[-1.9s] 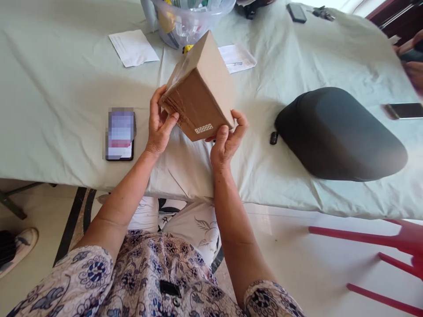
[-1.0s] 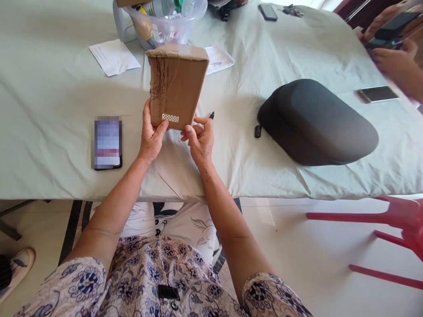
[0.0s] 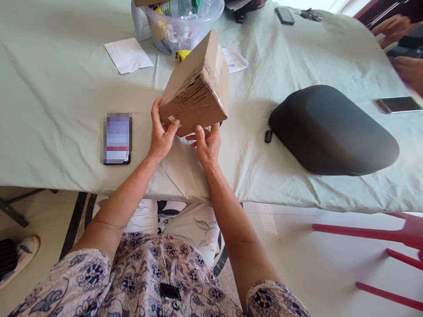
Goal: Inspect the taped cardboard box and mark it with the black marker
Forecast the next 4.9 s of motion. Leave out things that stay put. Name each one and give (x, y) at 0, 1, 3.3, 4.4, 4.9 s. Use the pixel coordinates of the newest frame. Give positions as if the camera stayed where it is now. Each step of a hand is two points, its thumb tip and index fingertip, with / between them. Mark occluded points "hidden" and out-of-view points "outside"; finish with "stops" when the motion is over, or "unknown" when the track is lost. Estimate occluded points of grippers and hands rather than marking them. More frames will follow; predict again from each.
taped cardboard box: (196, 85) (197, 88) (237, 102) (197, 84) (203, 86)
left hand: (179, 122)/(162, 95) (168, 112)/(164, 103) (187, 149)/(178, 101) (149, 105)/(160, 100) (167, 114)/(168, 104)
right hand: (196, 124)/(201, 118) (217, 125)/(232, 100) (275, 128)/(261, 103) (234, 116)/(230, 110) (217, 121)/(252, 104)

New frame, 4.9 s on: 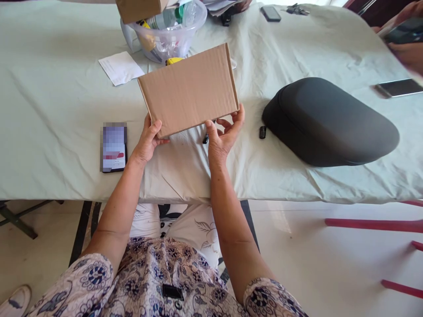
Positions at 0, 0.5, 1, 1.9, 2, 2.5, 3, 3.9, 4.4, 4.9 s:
taped cardboard box: (190, 92) (185, 100) (171, 112) (173, 110) (175, 110) (180, 107) (173, 102) (174, 104) (179, 98) (180, 99)
left hand: (158, 121)/(160, 111) (167, 125)/(158, 108) (149, 118)/(128, 103) (157, 120)/(129, 109) (165, 123)/(130, 108) (179, 136)/(143, 102) (170, 130)/(130, 100) (147, 130)/(144, 126) (145, 119)/(144, 119) (173, 130)/(144, 112)
right hand: (207, 124)/(239, 104) (199, 125)/(231, 109) (206, 124)/(210, 120) (179, 136)/(204, 108) (179, 136)/(204, 109) (187, 134)/(216, 108) (215, 124)/(216, 108) (205, 129)/(202, 127) (214, 122)/(210, 119) (185, 129)/(214, 109)

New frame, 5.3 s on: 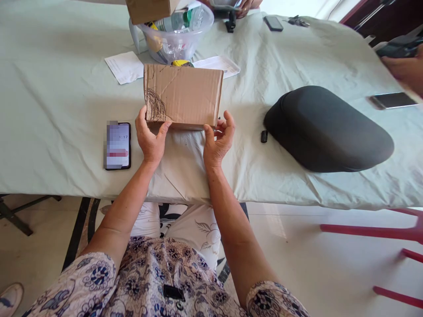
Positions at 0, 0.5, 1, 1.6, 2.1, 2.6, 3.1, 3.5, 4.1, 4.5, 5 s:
taped cardboard box: (183, 97) (182, 106) (182, 103) (186, 103) (184, 100) (183, 97) (185, 95) (185, 98) (185, 98) (191, 99) (191, 97)
left hand: (168, 121)/(147, 107) (149, 124)/(145, 112) (158, 129)/(145, 113) (174, 128)/(146, 104) (172, 124)/(138, 101) (170, 122)/(137, 103) (159, 120)/(139, 106) (148, 116)/(149, 115) (149, 110)/(140, 98) (168, 122)/(169, 121) (172, 115)/(173, 112)
right hand: (207, 125)/(222, 110) (212, 127)/(210, 124) (207, 132)/(207, 129) (193, 128)/(216, 115) (204, 125)/(215, 115) (219, 124)/(216, 114) (215, 124)/(221, 110) (201, 128)/(206, 117) (188, 131)/(194, 118) (185, 135)/(203, 112) (192, 131)/(199, 120)

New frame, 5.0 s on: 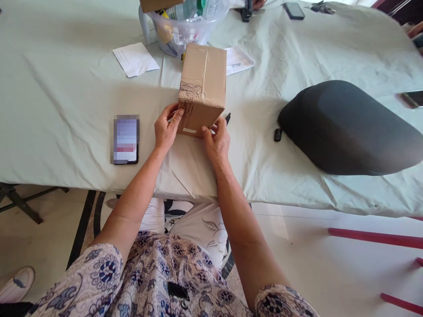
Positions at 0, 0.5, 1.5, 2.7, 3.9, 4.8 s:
black marker: (227, 121) (227, 121) (225, 134) (226, 125) (251, 119) (238, 130)
left hand: (182, 109)/(182, 105) (180, 109)/(183, 109) (191, 132)/(179, 118) (191, 135)/(192, 137) (182, 132)/(184, 133) (171, 135)/(178, 121)
right hand: (202, 126)/(209, 115) (201, 126)/(209, 117) (223, 135)/(218, 130) (217, 133)/(224, 114) (241, 121)/(250, 110) (196, 131)/(211, 115)

